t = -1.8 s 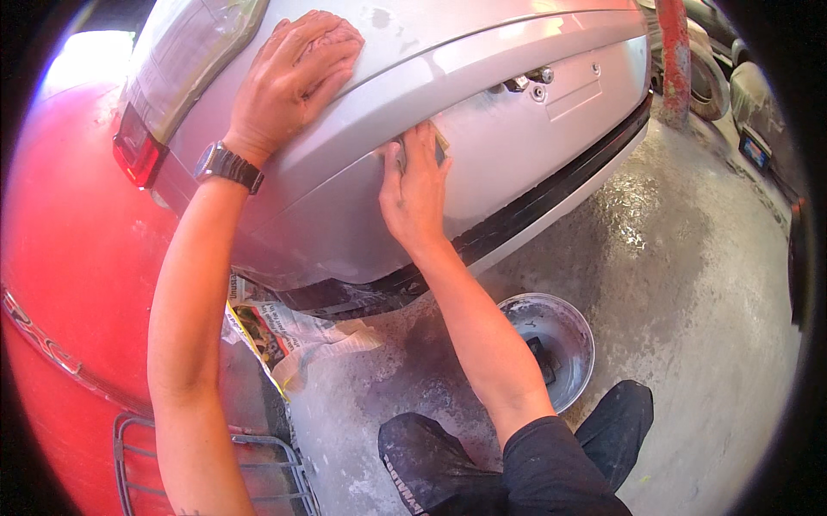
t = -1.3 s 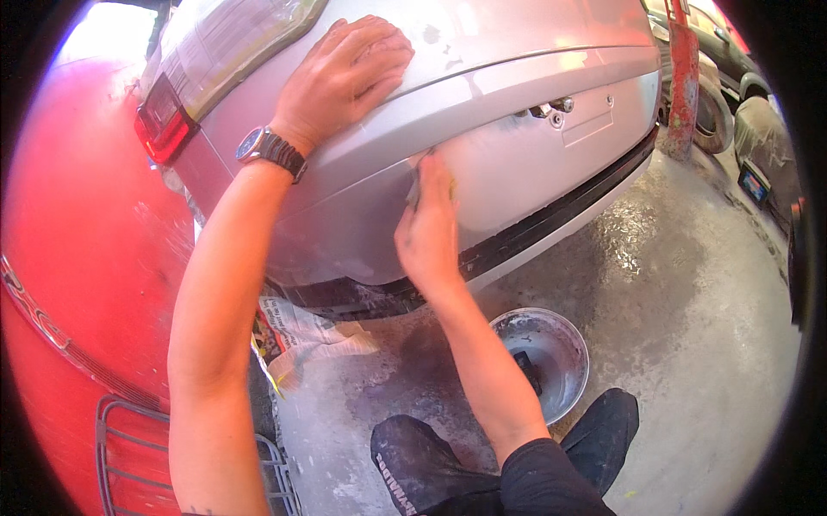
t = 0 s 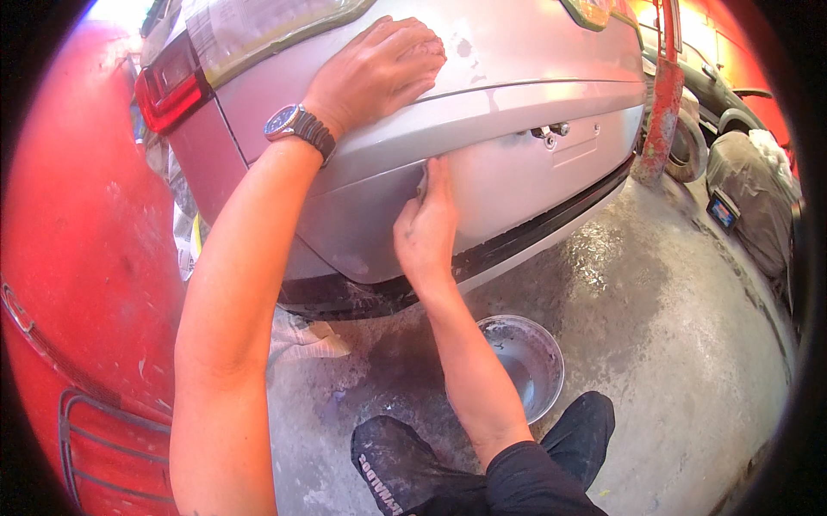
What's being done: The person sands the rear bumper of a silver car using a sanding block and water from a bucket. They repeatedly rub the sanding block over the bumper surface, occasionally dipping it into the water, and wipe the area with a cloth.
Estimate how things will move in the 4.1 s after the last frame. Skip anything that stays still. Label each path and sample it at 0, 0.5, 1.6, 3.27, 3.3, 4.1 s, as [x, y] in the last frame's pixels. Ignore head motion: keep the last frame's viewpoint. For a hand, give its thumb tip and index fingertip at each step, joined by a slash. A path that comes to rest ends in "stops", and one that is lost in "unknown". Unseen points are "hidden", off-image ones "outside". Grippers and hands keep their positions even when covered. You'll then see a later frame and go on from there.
yellow sanding block with dark sandpaper: [429, 181] [431, 181] [427, 185] [453, 172] [454, 170] [438, 182]
pink cloth: [416, 49] [418, 46] [375, 87] [374, 91] [376, 88] [361, 88]
left hand: [431, 77]/[437, 62] [433, 74]/[442, 56] [365, 116]/[400, 94] [368, 119]/[402, 96] [369, 119]/[403, 96] [358, 118]/[373, 88]
right hand: [412, 201]/[434, 159] [418, 200]/[438, 150] [392, 197]/[418, 161] [422, 180]/[447, 147] [427, 174]/[452, 142] [400, 218]/[426, 165]

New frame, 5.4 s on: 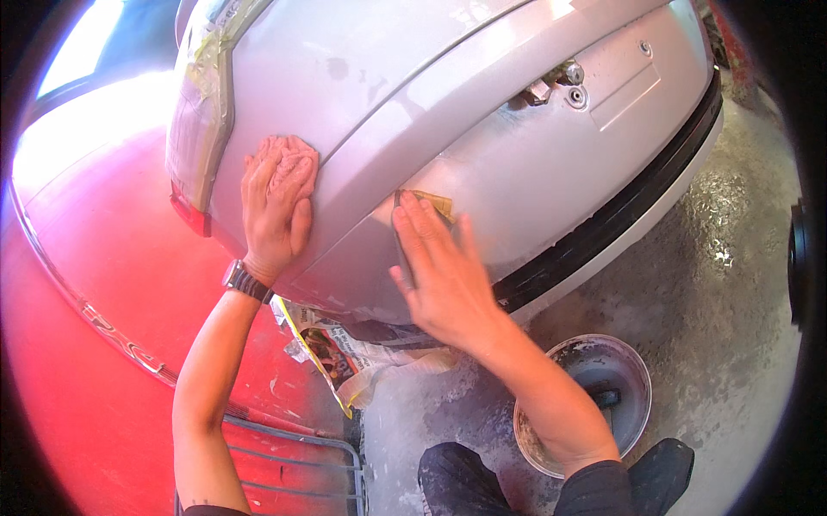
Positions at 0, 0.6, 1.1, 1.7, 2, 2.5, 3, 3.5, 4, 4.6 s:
yellow sanding block with dark sandpaper: [424, 223] [479, 230] [476, 202] [436, 207] [432, 213] [427, 220] [434, 226] [484, 261] [433, 210] [488, 168]
pink cloth: [288, 168] [302, 155] [302, 154] [293, 160] [307, 153] [301, 154] [301, 155] [306, 150] [305, 152] [300, 159]
left hand: [301, 194]/[304, 158] [312, 189]/[322, 155] [312, 188]/[321, 150] [315, 190]/[311, 160] [321, 183]/[327, 149] [318, 185]/[324, 150] [314, 188]/[322, 151] [317, 185]/[324, 149] [316, 185]/[323, 151] [311, 190]/[318, 155]
right hand: [407, 255]/[407, 196] [459, 264]/[459, 216] [450, 225]/[457, 173] [431, 234]/[416, 185] [435, 253]/[405, 205] [427, 262]/[394, 219] [422, 258]/[409, 212] [459, 282]/[470, 241] [408, 238]/[411, 184] [447, 194]/[467, 142]

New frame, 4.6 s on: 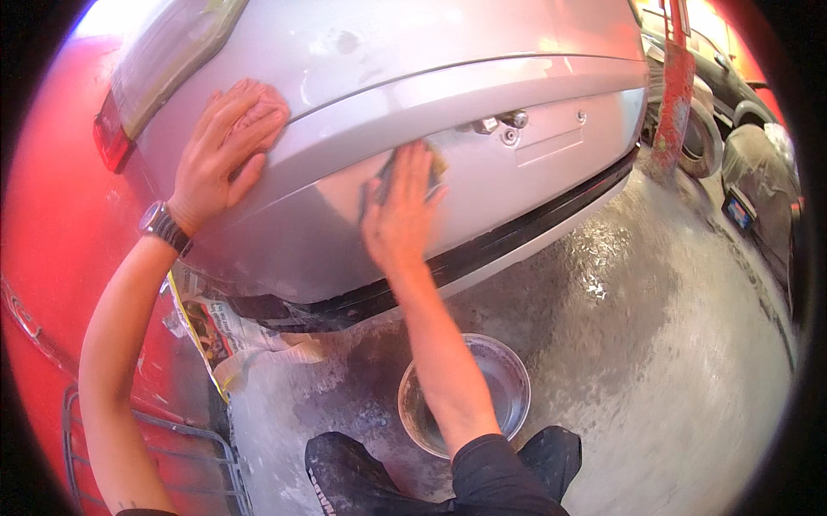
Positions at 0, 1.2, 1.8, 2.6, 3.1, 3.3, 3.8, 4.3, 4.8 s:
yellow sanding block with dark sandpaper: [412, 173] [471, 227] [479, 387] [473, 407] [483, 400] [488, 404] hidden hidden hidden
pink cloth: [256, 114] [244, 117] [288, 142] [420, 143] [465, 212] [496, 257] [431, 397] hidden hidden
left hand: [252, 149]/[277, 115] [250, 154]/[267, 113] [301, 185]/[318, 138] [396, 165]/[439, 152] [463, 238]/[492, 215] [494, 279]/[518, 261] [448, 424]/[446, 388] outside/[333, 507] outside/[320, 507]
right hand: [368, 186]/[401, 146] [451, 229]/[470, 202] [470, 387]/[473, 371] [467, 409]/[473, 398] [478, 407]/[483, 395] [482, 408]/[491, 395] [474, 436]/[493, 412] outside unknown

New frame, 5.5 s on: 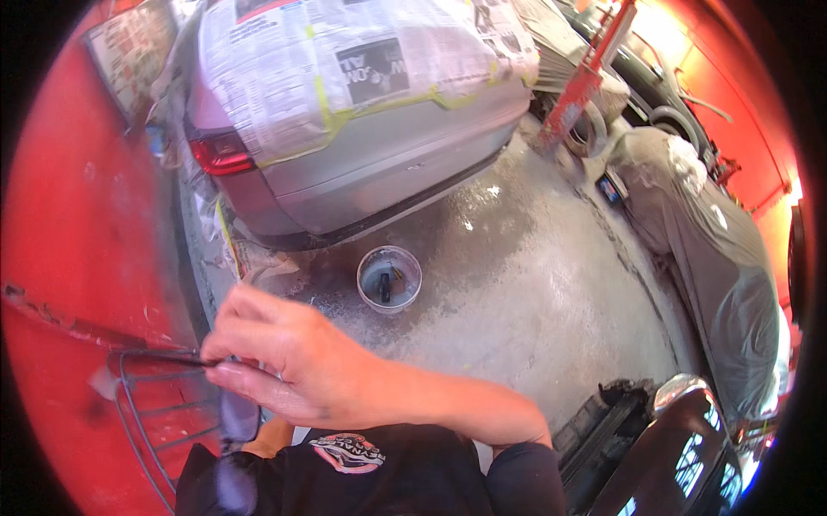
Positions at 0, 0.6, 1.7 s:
black-framed eyeglasses: [234, 432] [477, 389] [590, 399]
left hand: [319, 385]/[316, 388] [335, 386]/[332, 390] [386, 371]/[379, 374]
right hand: [223, 374]/[219, 355] [494, 360]/[495, 355] [613, 372]/[594, 362]

